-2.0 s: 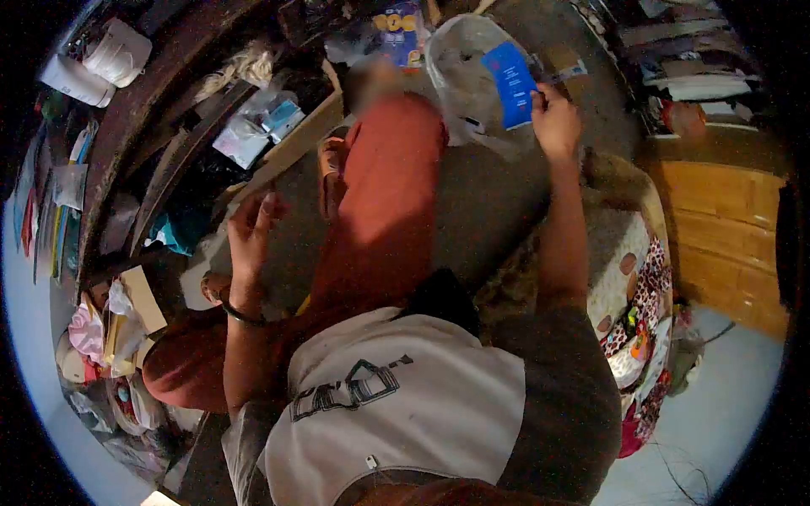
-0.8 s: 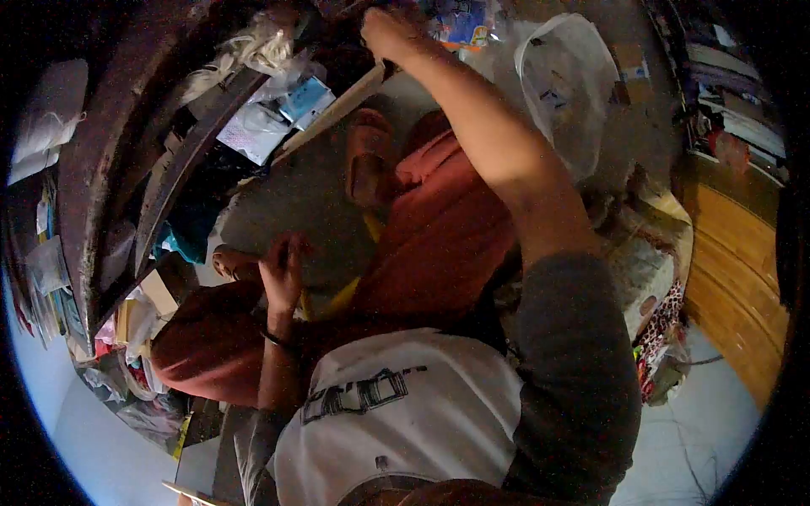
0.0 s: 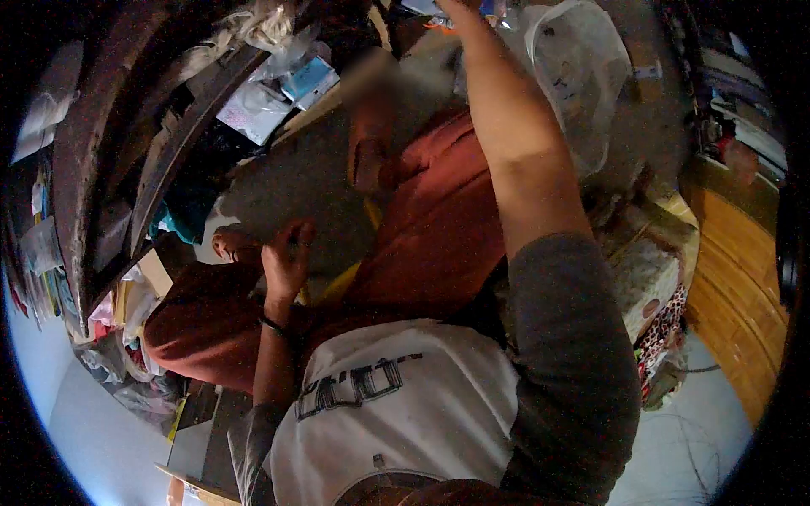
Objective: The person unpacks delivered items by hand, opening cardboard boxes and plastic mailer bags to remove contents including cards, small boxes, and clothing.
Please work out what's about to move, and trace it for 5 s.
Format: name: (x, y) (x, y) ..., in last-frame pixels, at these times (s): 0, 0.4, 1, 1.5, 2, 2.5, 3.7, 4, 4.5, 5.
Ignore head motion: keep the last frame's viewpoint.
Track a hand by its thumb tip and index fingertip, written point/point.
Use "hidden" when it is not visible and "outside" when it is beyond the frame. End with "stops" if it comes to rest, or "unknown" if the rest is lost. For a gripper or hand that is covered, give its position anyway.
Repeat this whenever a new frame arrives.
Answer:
clear zip bag with dark stripe: (423, 6) (407, 8) (383, 11) (316, 97) (298, 164) (281, 268) (285, 269) (277, 290) (280, 282) (282, 291)
pale blue garment with straps: hidden hidden hidden (329, 116) (287, 196) (257, 301) (270, 294) (267, 319) (273, 303) (268, 319)
left hand: (292, 233)/(297, 219) (307, 236)/(309, 228) (310, 225)/(315, 214) (307, 160)/(305, 139) (247, 261)/(241, 232) (238, 340)/(241, 305) (307, 340)/(288, 316) (268, 331)/(245, 311) (224, 296)/(230, 268) (213, 314)/(228, 275)
right hand: outside outside (397, 4)/(405, 4) (313, 204)/(317, 178) (358, 304)/(362, 279) (340, 237)/(329, 203) (286, 280)/(274, 255) (290, 338)/(260, 303) (313, 360)/(271, 307) (307, 365)/(263, 340)

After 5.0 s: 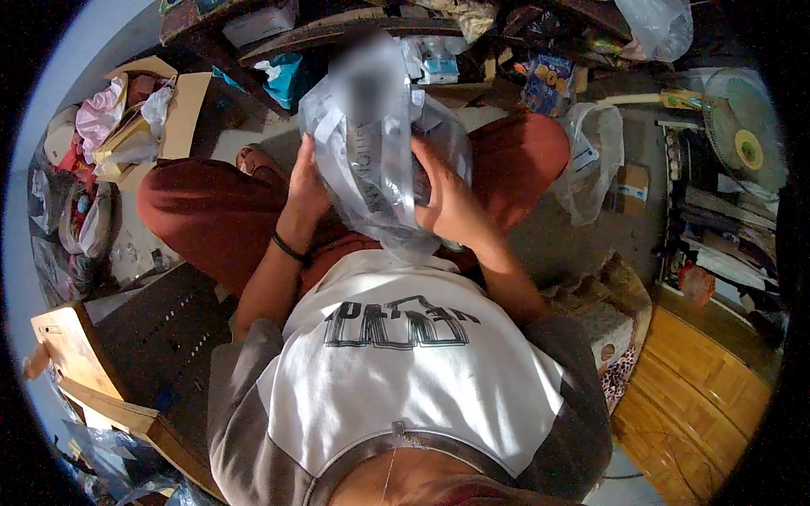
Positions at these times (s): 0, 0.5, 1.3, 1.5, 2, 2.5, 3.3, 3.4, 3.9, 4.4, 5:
clear zip bag with dark stripe: (382, 154) (371, 146) (333, 151) (334, 148) (339, 148) (338, 146) (318, 138) (323, 131) (335, 114) (358, 90) (429, 90)
pale blue garment with straps: (377, 152) (360, 146) (323, 160) (326, 158) (325, 156) (328, 161) (576, 165) (586, 190) (447, 222) (471, 227) (471, 227)
left hand: (302, 134)/(334, 122) (305, 153)/(328, 138) unknown
right hand: (401, 195)/(403, 137) (363, 177)/(358, 141) (357, 170)/(360, 123) (353, 179)/(356, 129) (364, 165)/(361, 129) (364, 154)/(360, 130) (609, 218)/(633, 183) (619, 254)/(643, 211) (491, 249)/(480, 220) (510, 204)/(521, 148) (539, 104)/(530, 89)

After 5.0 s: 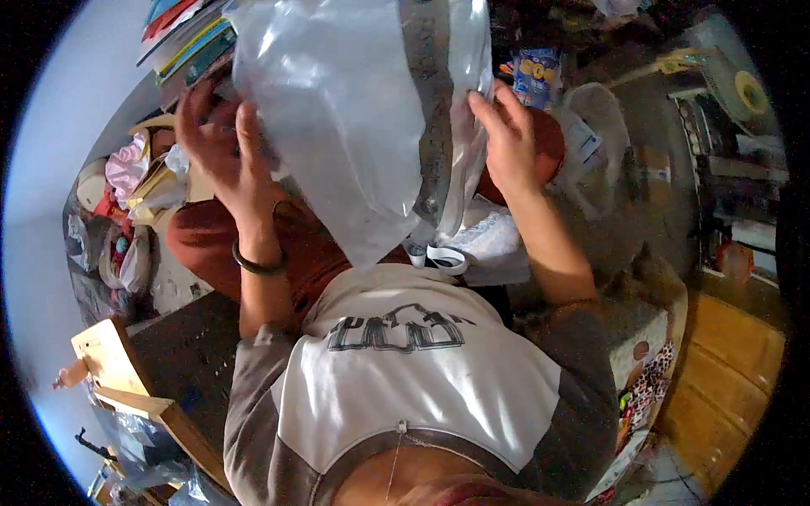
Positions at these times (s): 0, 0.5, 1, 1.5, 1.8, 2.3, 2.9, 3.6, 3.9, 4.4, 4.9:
clear zip bag with dark stripe: (367, 114) (472, 131) (672, 149) (582, 102) (600, 105) (656, 140) (346, 135) (268, 172) (270, 169) (277, 170) (280, 157)
pale blue garment with straps: (481, 245) (481, 245) (481, 245) (481, 245) (481, 245) (481, 245) (481, 245) (481, 245) (481, 245) (449, 211) (467, 179)
translucent white carrier bag: (592, 148) (592, 148) (592, 148) (584, 128) (585, 135) (594, 142) stops
left hand: (252, 104)/(209, 83) (427, 137)/(441, 87) (609, 113)/(605, 78) (566, 117)/(556, 94) (572, 110)/(555, 92) (584, 94)/(572, 68) (252, 150)/(240, 142) (275, 176)/(261, 163) (265, 182)/(242, 173) (292, 182)/(262, 168) (309, 184)/(285, 164)
right hand: (473, 97)/(467, 85) (515, 141)/(538, 89) (672, 162)/(694, 160) (575, 123)/(582, 108) (599, 125)/(602, 109) (691, 174)/(688, 150) (448, 85)/(455, 91) (320, 162)/(325, 163) (338, 156)/(345, 153) (465, 258)/(455, 197) (497, 164)/(484, 140)

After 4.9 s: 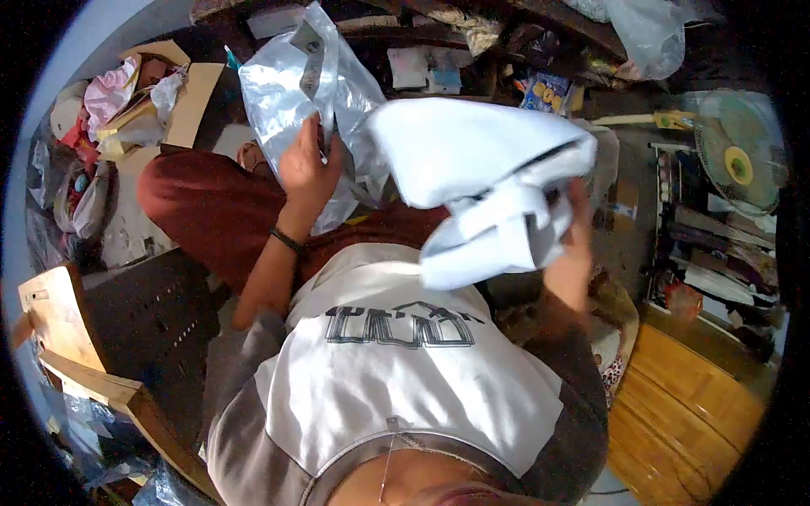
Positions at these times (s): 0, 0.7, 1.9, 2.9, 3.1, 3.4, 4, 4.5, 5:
clear zip bag with dark stripe: (310, 108) (349, 110) (360, 152) (370, 148) (380, 145) (376, 124) hidden hidden hidden
pale blue garment with straps: (487, 177) (366, 95) (363, 170) (367, 153) (375, 149) hidden hidden hidden hidden
black plastic bag: (534, 44) (534, 44) (534, 44) (549, 50) (568, 72) (486, 121) (372, 122) (366, 117) (377, 134)
pale pink garment: hidden hidden hidden hidden hidden (506, 121) (379, 134) (389, 144) (447, 138)
left hand: (332, 144)/(317, 116) (362, 177)/(367, 147) (337, 187)/(329, 179) (344, 177)/(335, 168) (368, 172)/(359, 163) (405, 125)/(424, 130) (334, 141)/(357, 134) (340, 144)/(353, 133) (326, 128)/(351, 126)
right hand: (542, 172)/(527, 148) (390, 117)/(395, 101) (350, 143)/(341, 135) (560, 50)/(571, 56) (591, 83)/(594, 83) (542, 138)/(540, 121) (472, 145)/(477, 114) (375, 170)/(401, 123) (474, 153)/(473, 139)

